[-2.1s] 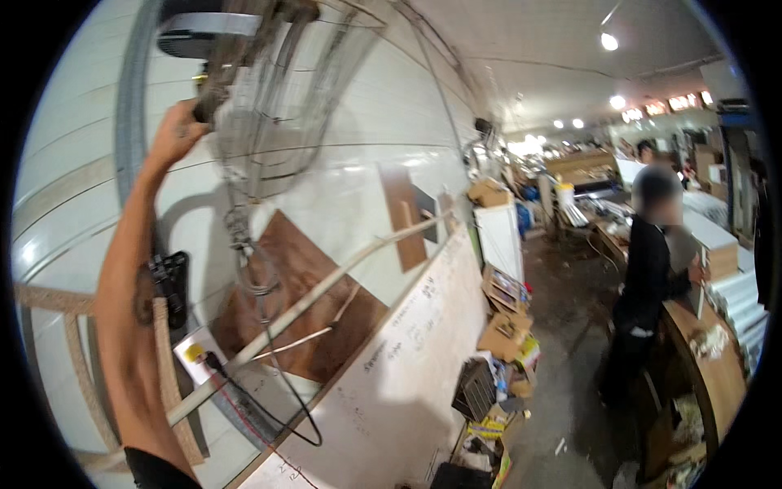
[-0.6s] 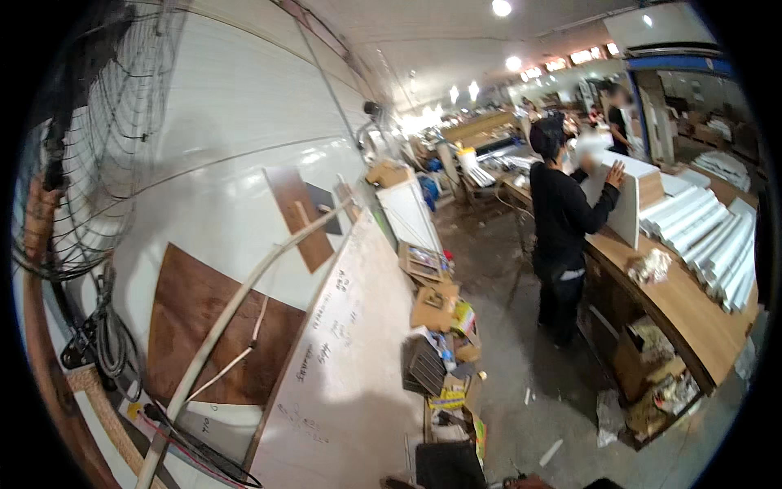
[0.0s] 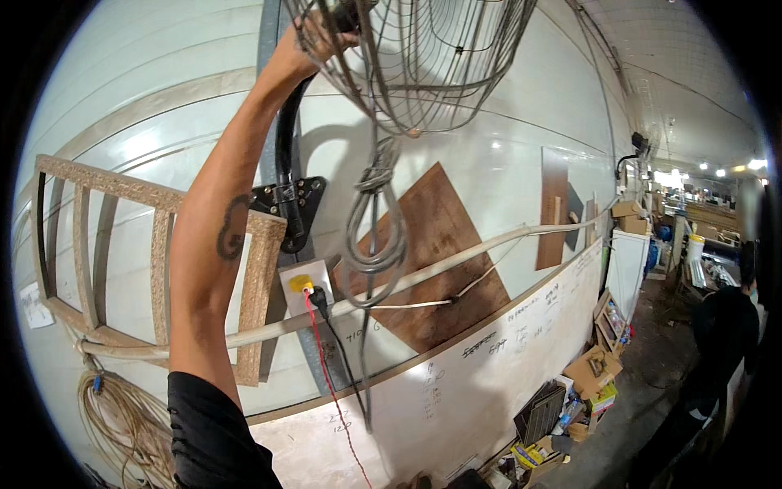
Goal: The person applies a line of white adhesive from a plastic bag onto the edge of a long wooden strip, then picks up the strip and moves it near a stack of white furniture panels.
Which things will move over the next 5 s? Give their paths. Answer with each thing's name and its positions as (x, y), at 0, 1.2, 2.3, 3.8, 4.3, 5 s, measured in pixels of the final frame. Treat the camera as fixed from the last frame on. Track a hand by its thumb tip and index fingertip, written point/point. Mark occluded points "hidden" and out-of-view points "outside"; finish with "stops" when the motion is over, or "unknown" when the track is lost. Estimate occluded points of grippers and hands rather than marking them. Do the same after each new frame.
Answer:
black fan with wire cage: (409, 37) outside stops
right hand: outside outside (586, 477)/(587, 478) outside/(575, 488) (591, 468)/(595, 465) (611, 460)/(614, 457)

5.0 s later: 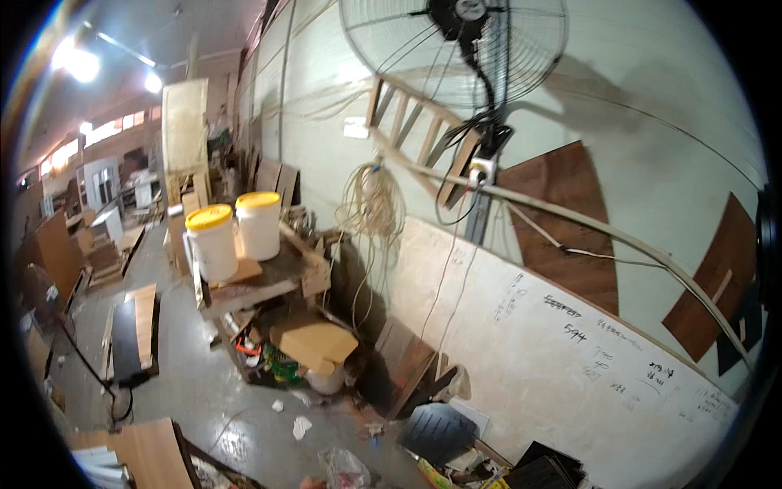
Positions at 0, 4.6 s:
left hand: (327, 479)/(328, 480) (83, 231)/(82, 232)
right hand: outside (222, 293)/(227, 296)

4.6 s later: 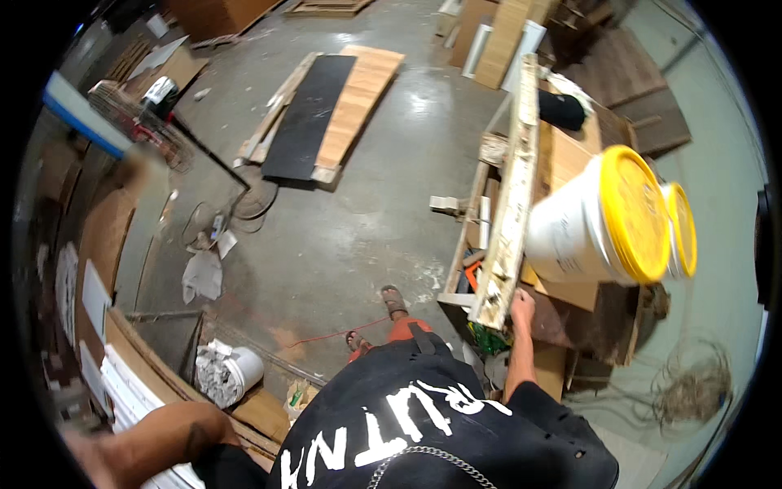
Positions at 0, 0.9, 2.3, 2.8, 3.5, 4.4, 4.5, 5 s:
left hand: (71, 413)/(61, 371) (281, 357)/(286, 354) (95, 329)/(98, 328) (105, 360)/(106, 357) (112, 411)/(113, 409) (129, 443)/(133, 452) (127, 442)/(131, 450) (136, 435)/(141, 444)
right hand: (517, 291)/(519, 290) (252, 197)/(255, 196) (101, 267)/(102, 264) (110, 269)/(112, 269) (105, 368)/(106, 366) (124, 409)/(125, 409) stops

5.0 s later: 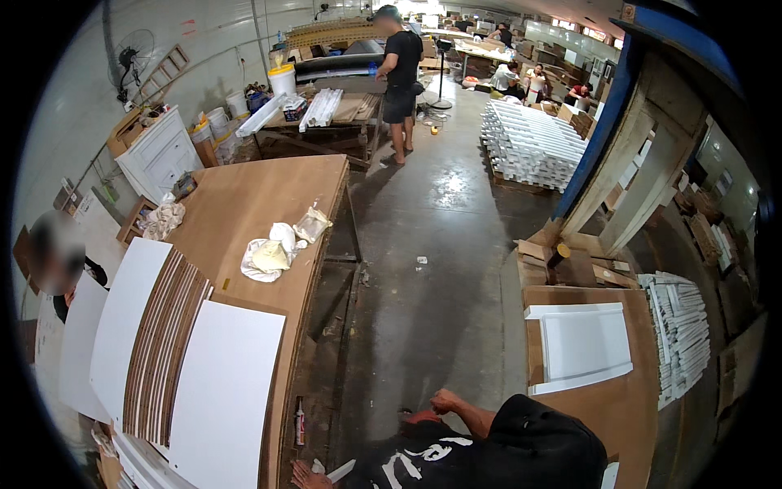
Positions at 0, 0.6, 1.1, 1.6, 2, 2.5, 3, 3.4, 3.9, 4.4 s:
long white wooden strip with dowels: (341, 471) (341, 471) (341, 471) (310, 487) outside outside outside outside hidden hidden
left hand: (320, 466)/(298, 458) (325, 479)/(307, 471) outside outside outside outside outside outside unknown
right hand: (439, 409)/(440, 406) (448, 411)/(449, 406) (394, 398)/(397, 403) (367, 404)/(369, 401) (362, 392)/(364, 392) outside outside outside unknown

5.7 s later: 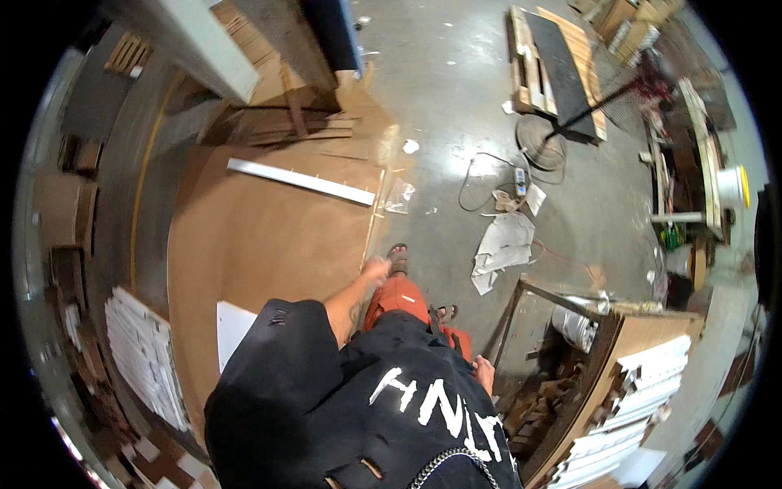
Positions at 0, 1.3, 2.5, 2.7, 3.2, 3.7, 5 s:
left hand: (390, 261)/(386, 269) (502, 393)/(497, 389) outside outside (551, 488)/(562, 484) outside/(563, 484) outside
right hand: (479, 355)/(474, 358) (380, 414)/(382, 414) outside outside outside outside outside

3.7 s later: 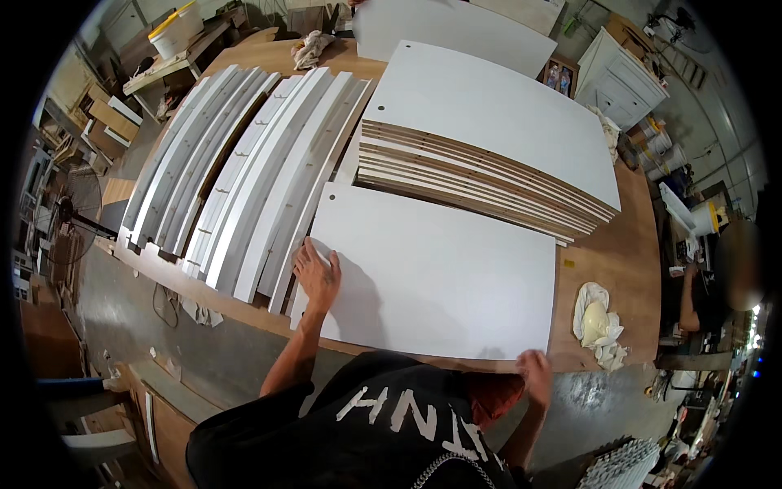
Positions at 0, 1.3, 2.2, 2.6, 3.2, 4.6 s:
white furniture panel: (434, 275) (491, 230) (460, 327) (458, 332) (446, 330) (462, 287)
left hand: (331, 253)/(309, 239) (323, 192)/(333, 185) (289, 292)/(301, 286) (270, 294)/(290, 286) (252, 293)/(268, 273) (264, 240)/(276, 233)
right hand: (529, 354)/(523, 358) (623, 329)/(628, 321) (636, 372)/(634, 355) (661, 367)/(645, 359) (661, 345)/(651, 335) (660, 317)/(659, 307)

